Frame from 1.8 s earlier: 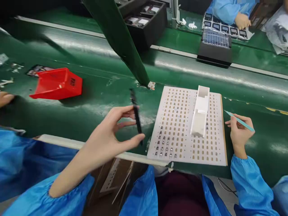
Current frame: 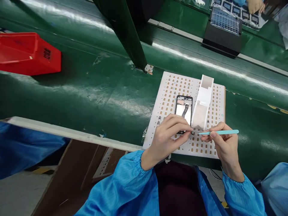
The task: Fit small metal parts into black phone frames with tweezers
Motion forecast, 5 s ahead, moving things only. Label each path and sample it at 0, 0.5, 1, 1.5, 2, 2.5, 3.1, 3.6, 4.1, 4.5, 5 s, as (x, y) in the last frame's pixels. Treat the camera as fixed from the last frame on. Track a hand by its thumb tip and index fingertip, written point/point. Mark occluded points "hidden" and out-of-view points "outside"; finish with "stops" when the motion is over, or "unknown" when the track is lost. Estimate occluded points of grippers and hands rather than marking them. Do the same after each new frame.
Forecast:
teal tweezers: (218, 133) (213, 133) (205, 92) (204, 91) (206, 95) (205, 101) (204, 101) (204, 102) (223, 105) (216, 104) (216, 105)
small metal part: (193, 133) (189, 122) (190, 98) (188, 98) hidden hidden hidden hidden hidden hidden hidden
left hand: (189, 129)/(193, 132) (166, 135)/(169, 138) unknown
right hand: (209, 131)/(211, 131) (202, 127)/(205, 129) (193, 92)/(198, 95) (193, 92)/(197, 95) (195, 92)/(199, 97) (196, 95)/(198, 100) (195, 96)/(197, 101) (194, 97)/(197, 102) (214, 100)/(215, 104) (209, 100)/(209, 104) (207, 101)/(207, 104)

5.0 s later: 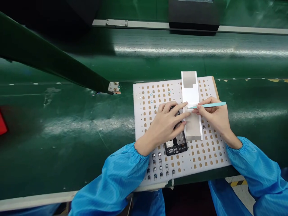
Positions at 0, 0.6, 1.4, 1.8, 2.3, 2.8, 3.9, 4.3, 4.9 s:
teal tweezers: (208, 106) (190, 101) (190, 101) (191, 102) (191, 107) (190, 107) (188, 112) (187, 115) (186, 117)
left hand: (183, 121)/(191, 113) (158, 109)/(166, 107) (162, 113)/(170, 115) (162, 114)/(170, 116) stops
right hand: (195, 105)/(198, 106) (177, 103)/(185, 104) (176, 102)/(183, 104) (176, 104)/(183, 105) (179, 108)/(182, 108) (179, 108)/(181, 110) (179, 111)/(177, 112) (179, 112)/(176, 114) (179, 112)/(175, 115)

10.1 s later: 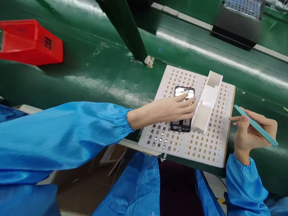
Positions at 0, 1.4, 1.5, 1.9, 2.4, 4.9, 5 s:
teal tweezers: (256, 125) (235, 128) (237, 130) (239, 141) (235, 142) (211, 98) (211, 98)
small metal part: hidden (215, 129) (215, 129) (213, 134) (213, 135) (190, 94) (191, 93)
left hand: (177, 108)/(196, 116) (202, 130)/(212, 129) (200, 127)/(211, 125) (207, 136)/(210, 133) (206, 135)/(209, 132) (131, 124)/(140, 118) (141, 120)/(151, 115)
right hand: (241, 114)/(244, 113) (226, 125)/(227, 128) (227, 126)/(228, 128) (229, 136)/(229, 138) (224, 137)/(225, 139) (199, 94)/(203, 98) (199, 94)/(203, 98)

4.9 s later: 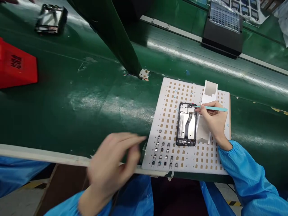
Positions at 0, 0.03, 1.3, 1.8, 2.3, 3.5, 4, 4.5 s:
teal tweezers: (212, 108) (212, 108) (231, 117) (223, 115) (223, 115) (211, 104) (211, 104) (210, 106)
left hand: (133, 147)/(144, 139) (144, 140)/(156, 134) (190, 114)/(197, 109) (195, 122)/(203, 117) (195, 122)/(204, 117) (181, 108)/(189, 104) stops
right hand: (200, 105)/(203, 108) (200, 105)/(203, 108) (222, 113)/(222, 115) (213, 111)/(214, 113) (213, 112)/(214, 113) (199, 103)/(203, 105) (200, 103)/(203, 106) (198, 105)/(201, 107)

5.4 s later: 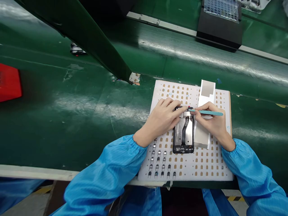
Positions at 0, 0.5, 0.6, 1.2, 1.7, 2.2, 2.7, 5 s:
teal tweezers: (206, 112) (206, 113) (206, 112) (205, 114) (237, 128) (236, 125) (233, 128) hidden
black phone frame: (184, 130) (184, 131) (184, 130) (183, 131) (183, 128) (176, 120) (223, 61) (231, 74)
black phone frame: (78, 49) (78, 49) (78, 49) (78, 49) hidden hidden hidden (126, 48)
left hand: (176, 113)/(186, 108) (176, 114)/(186, 108) (176, 113)/(186, 108) (177, 114)/(186, 108) (191, 129)/(183, 107) (186, 122)/(178, 101) (237, 70)/(232, 48) (134, 56)/(114, 36)
right hand: (196, 112)/(197, 113) (196, 112)/(197, 113) (196, 112)/(197, 113) (195, 112)/(196, 114) (225, 123)/(226, 120) (231, 122)/(223, 122) (223, 126)/(221, 123) unknown

